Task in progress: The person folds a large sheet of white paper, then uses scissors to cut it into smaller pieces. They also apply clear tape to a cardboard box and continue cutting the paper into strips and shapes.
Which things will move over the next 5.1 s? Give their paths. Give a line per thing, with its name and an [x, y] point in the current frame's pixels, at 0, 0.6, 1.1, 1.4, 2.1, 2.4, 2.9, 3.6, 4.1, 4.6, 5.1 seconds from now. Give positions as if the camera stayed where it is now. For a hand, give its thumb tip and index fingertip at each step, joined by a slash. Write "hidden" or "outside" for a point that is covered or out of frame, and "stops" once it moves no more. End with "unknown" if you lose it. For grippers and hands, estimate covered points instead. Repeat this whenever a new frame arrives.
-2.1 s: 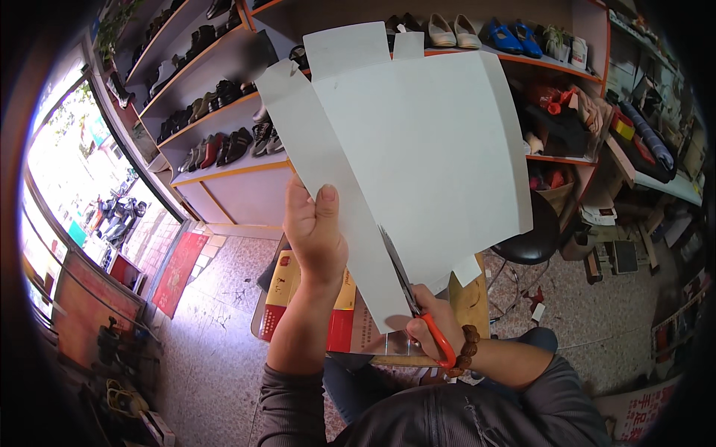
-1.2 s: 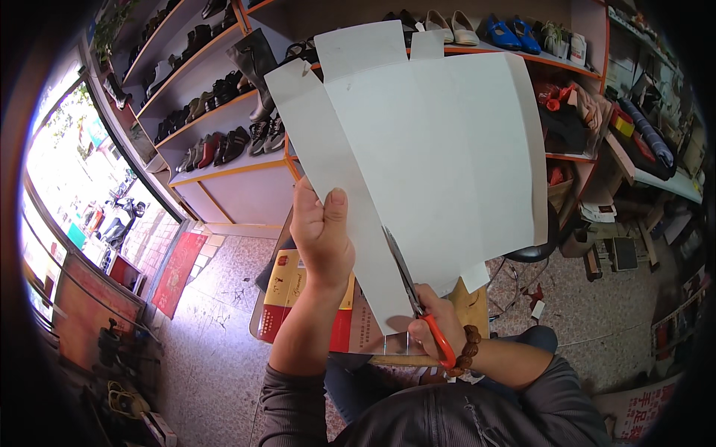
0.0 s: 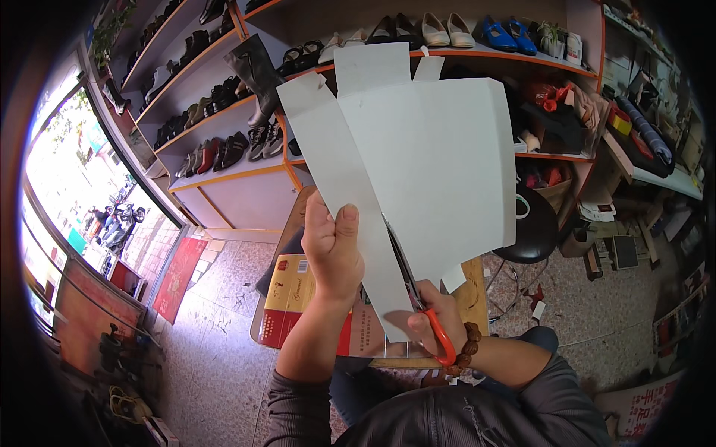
orange-handled scissors: [422, 305] [424, 289] [423, 291] [425, 288] [429, 292] [425, 270] [422, 269] [384, 194] [363, 162] [368, 158] [425, 208]
flattened black carton with white back: [431, 168] [436, 165] [454, 173] [455, 171] [459, 174] [464, 176] [451, 178] [423, 142] [389, 135] [351, 177] [351, 177]
black and white cardboard strip: [349, 201] [360, 207] [367, 219] [368, 223] [372, 223] [383, 228] [380, 231] [358, 202] [347, 187] [340, 211] [343, 243]
left hand: [349, 207]/[340, 179] [365, 219]/[358, 192] [345, 160]/[352, 162] [349, 170]/[358, 165] [355, 176]/[361, 165] [366, 181]/[372, 172] [362, 179]/[372, 178] [339, 148]/[350, 150] [331, 133]/[339, 136] [330, 157]/[337, 160] [367, 203]/[371, 193]
right hand: [402, 320]/[403, 291] [408, 302]/[408, 280] [398, 302]/[405, 272] [404, 299]/[407, 273] [406, 299]/[411, 277] [403, 278]/[409, 264] [403, 276]/[406, 265] [370, 198]/[382, 211] [355, 159]/[364, 183] [363, 156]/[363, 173] [418, 226]/[418, 210]

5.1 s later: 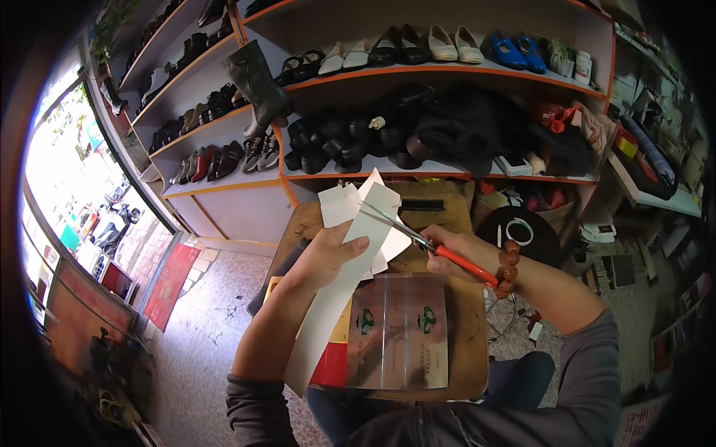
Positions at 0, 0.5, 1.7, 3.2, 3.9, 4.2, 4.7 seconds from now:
orange-handled scissors: [432, 246] [452, 259] [436, 256] stops
black and white cardboard strip: [341, 279] [353, 302] [327, 354] [378, 356] [432, 330] [409, 322] [359, 308]
red, gold and silver cardboard sheet: [364, 332] [364, 332] [364, 332] [364, 332] [364, 332] [364, 332] [336, 339]
left hand: [369, 238]/[373, 225] [384, 260]/[393, 240] [280, 344]/[286, 335] [349, 340]/[354, 328] [303, 386]/[285, 377] [294, 386]/[289, 382] [304, 369]/[303, 365]
right hand: [424, 266]/[423, 244] [447, 284]/[445, 261] [413, 278]/[412, 264] [425, 370]/[412, 384] [464, 332]/[464, 333] [441, 326]/[443, 326] [392, 303]/[392, 304]

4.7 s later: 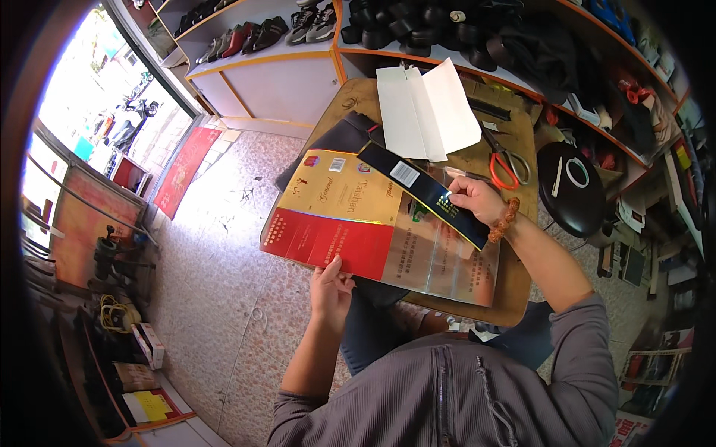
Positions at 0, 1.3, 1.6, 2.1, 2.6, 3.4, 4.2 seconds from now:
black and white cardboard strip: [425, 192] [469, 145] [457, 140] stops
red, gold and silver cardboard sheet: [383, 227] [360, 194] [389, 200] [381, 197] [379, 201] [372, 201] [364, 212]
dark fabric piece: [347, 134] [347, 134] [347, 260] [304, 210] [326, 251] [322, 261] [368, 122]
left hand: [335, 259]/[335, 254] [269, 201]/[280, 189] [306, 192]/[302, 193] [295, 202]/[307, 198] [307, 217]/[295, 216] [305, 219]/[285, 213] [299, 223]/[283, 217]
right hand: [450, 198]/[450, 200] [488, 141]/[496, 140] [475, 161]/[467, 169] [456, 195]/[451, 184] [453, 198]/[446, 184] [442, 201]/[431, 181] [434, 197]/[433, 174]

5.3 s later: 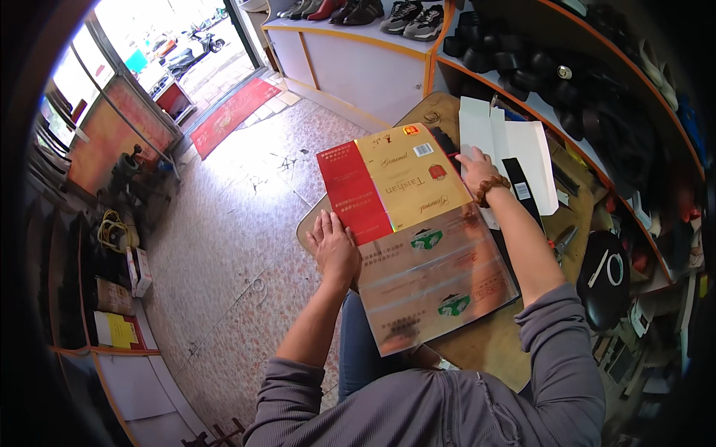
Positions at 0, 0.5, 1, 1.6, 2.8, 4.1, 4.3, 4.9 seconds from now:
flattened black carton with white back: [509, 151] [517, 159] [524, 169] stops
black and white cardboard strip: [524, 194] [524, 194] [536, 174] [554, 207] [474, 221] [500, 279] [496, 281] [495, 286]
left hand: [348, 229]/[331, 214] [348, 229]/[331, 213] [340, 226]/[325, 212] [339, 227]/[329, 207] [444, 202]/[449, 187] [462, 213]/[463, 193] stops
right hand: [466, 173]/[466, 157] [479, 179]/[475, 163] [529, 192]/[535, 179] [558, 221]/[566, 213] [468, 223]/[468, 215] [505, 295]/[504, 286] [501, 297]/[500, 290] [498, 303]/[498, 295]

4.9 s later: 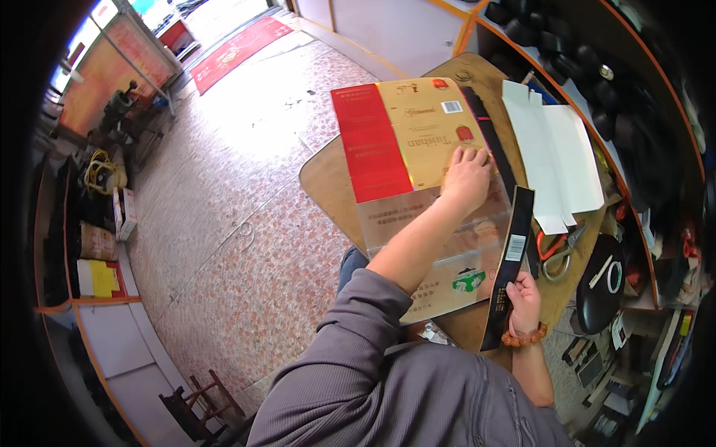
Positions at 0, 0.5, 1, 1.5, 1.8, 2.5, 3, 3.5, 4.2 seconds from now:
flattened black carton with white back: [553, 154] [553, 154] [553, 154] [553, 154] [553, 154] [553, 154] [544, 157] [586, 183] [646, 193]
black and white cardboard strip: [510, 268] [533, 209] [511, 196] [510, 198] [541, 189] [589, 234] stops
left hand: [480, 179]/[486, 162] [492, 192]/[493, 166] [485, 191]/[489, 171] [483, 188]/[486, 171] [481, 188]/[485, 172] [481, 180]/[478, 164] [483, 179]/[481, 165] [483, 178]/[480, 162] [530, 132]/[526, 110]
right hand: [507, 286]/[507, 277] [529, 214]/[530, 205] [506, 198]/[506, 189] [503, 199]/[506, 192] [530, 188]/[533, 178] [590, 227]/[598, 226] [585, 194]/[583, 199] [614, 213]/[611, 210] [686, 198]/[676, 184]

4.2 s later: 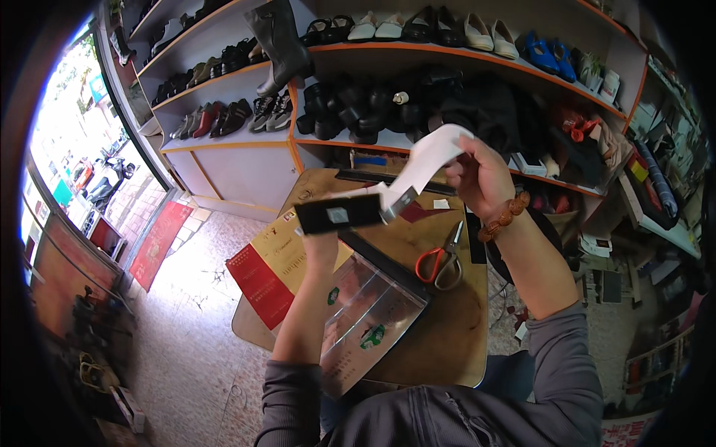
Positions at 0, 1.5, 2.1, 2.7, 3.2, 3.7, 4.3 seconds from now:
flattened black carton with white back: [403, 188] [362, 215] stops
left hand: [339, 214]/[329, 201] [316, 234]/[311, 221] [310, 223]/[304, 214] [314, 221]/[306, 212] [322, 220]/[305, 212] [329, 224]/[309, 214] [355, 247]/[328, 226]
right hand: [464, 136]/[450, 138] [400, 234]/[399, 229] [390, 228]/[391, 226] [389, 227]/[391, 224] [389, 229]/[392, 230] stops

